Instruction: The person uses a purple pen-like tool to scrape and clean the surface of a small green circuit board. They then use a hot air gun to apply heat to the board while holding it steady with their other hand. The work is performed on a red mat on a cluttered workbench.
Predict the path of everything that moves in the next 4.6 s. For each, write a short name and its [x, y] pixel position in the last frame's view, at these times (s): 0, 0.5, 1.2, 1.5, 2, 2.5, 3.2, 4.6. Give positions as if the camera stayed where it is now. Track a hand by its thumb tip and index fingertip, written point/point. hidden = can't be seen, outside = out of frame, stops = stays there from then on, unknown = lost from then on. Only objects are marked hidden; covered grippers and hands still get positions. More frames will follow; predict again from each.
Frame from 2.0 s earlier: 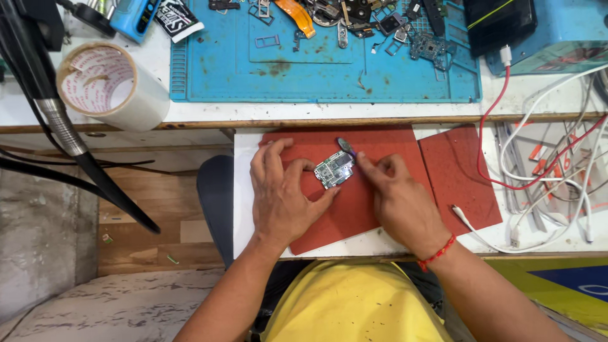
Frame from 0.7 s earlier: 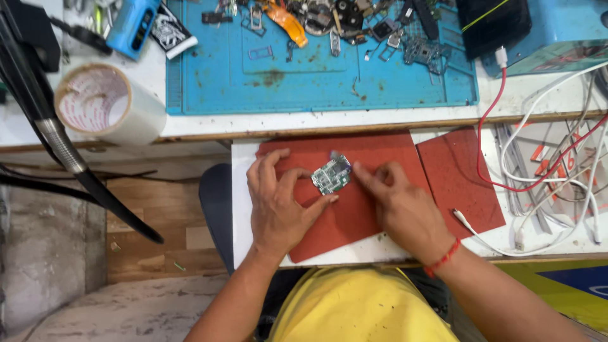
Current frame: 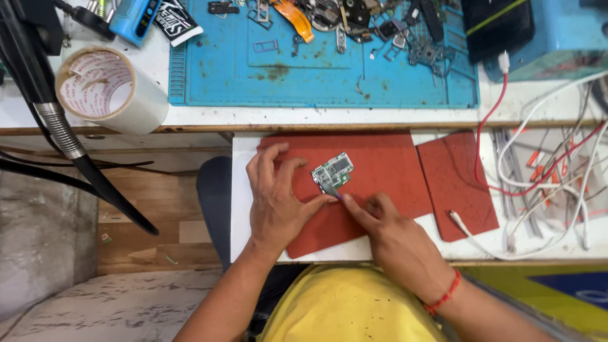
purple and teal toothbrush: [337, 195] [350, 165] [325, 188] [332, 185] [344, 161] [343, 171] [342, 167] [336, 176]
left hand: [332, 200]/[304, 164] [331, 195]/[308, 171] [325, 197]/[305, 174] [329, 199]/[302, 172] [328, 201]/[304, 178] [330, 198]/[304, 174] [329, 199]/[305, 178] [331, 198]/[307, 168]
right hand: [380, 227]/[345, 192] [385, 205]/[356, 166] [362, 214]/[332, 185] [369, 211]/[335, 181] [379, 194]/[354, 162] [378, 204]/[349, 171] [374, 198]/[348, 167] [372, 202]/[337, 175]

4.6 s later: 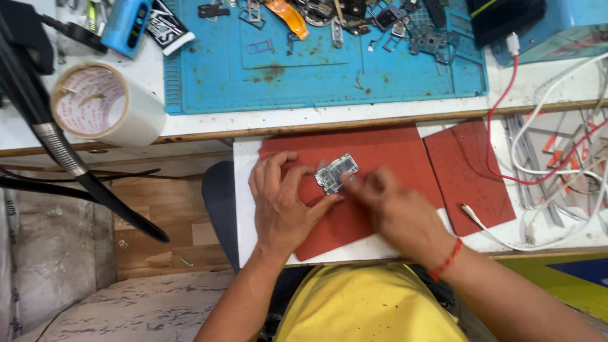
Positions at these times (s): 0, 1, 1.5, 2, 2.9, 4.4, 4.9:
purple and teal toothbrush: [340, 178] [345, 176] [345, 193] [352, 165] [352, 168] [354, 162] [354, 163]
right hand: [379, 201]/[341, 177] [385, 203]/[353, 175] [388, 221]/[349, 185] [389, 194]/[363, 163] [388, 199]/[361, 170] [385, 190]/[362, 159] [390, 195]/[362, 161]

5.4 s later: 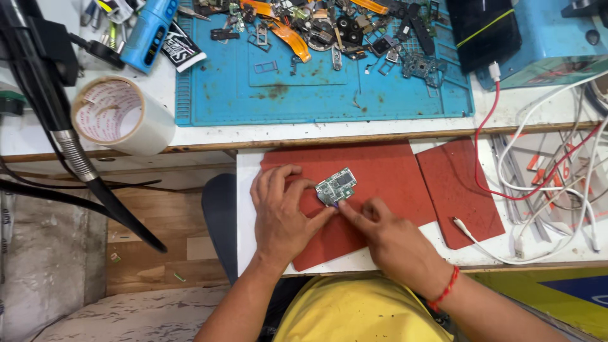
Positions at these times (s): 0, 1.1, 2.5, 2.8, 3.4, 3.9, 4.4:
purple and teal toothbrush: [335, 203] [410, 186] [426, 182] stops
black hot air gun with hose: [44, 93] [44, 93] [292, 256] [272, 210] [263, 209] [267, 210] [264, 204]
left hand: [333, 211]/[311, 188] [286, 207]/[260, 192] [311, 239]/[311, 222] [282, 196]/[291, 189] [276, 192]/[286, 192] [278, 190]/[288, 189] [274, 189]/[283, 190]
right hand: [374, 233]/[341, 202] [424, 191]/[425, 173] [328, 261]/[324, 231] [370, 212]/[351, 176] [363, 200]/[353, 177] stops

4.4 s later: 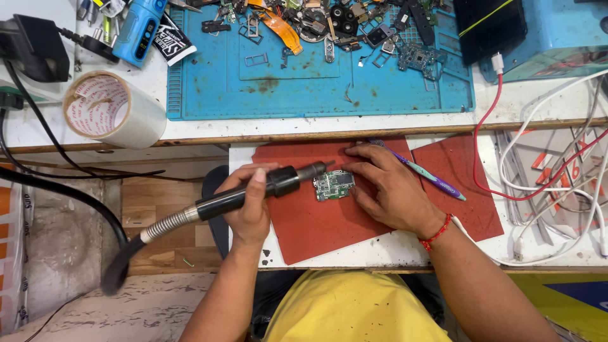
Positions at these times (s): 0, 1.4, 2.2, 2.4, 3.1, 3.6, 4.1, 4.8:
black hot air gun with hose: [253, 191] [253, 198] [261, 201] [257, 200] [261, 200] [257, 199] [256, 195] [253, 195]

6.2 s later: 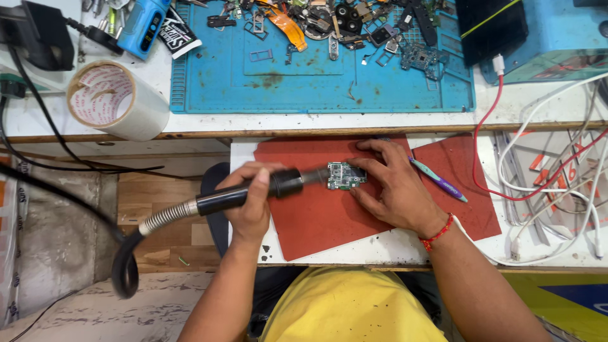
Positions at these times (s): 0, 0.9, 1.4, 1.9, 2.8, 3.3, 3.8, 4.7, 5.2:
black hot air gun with hose: [253, 193] [261, 196] [253, 196] [258, 197] [263, 198] [268, 203] [267, 202] stops
left hand: [268, 175]/[277, 176] [296, 180]/[300, 175] [289, 173]/[294, 167] [297, 177]/[299, 169] [304, 180]/[306, 173] [303, 181]/[305, 173] [306, 178]/[305, 170] [306, 180]/[305, 169] [308, 182]/[309, 173]
right hand: [354, 191]/[350, 160] [350, 192]/[362, 146] [361, 190]/[352, 157] stops

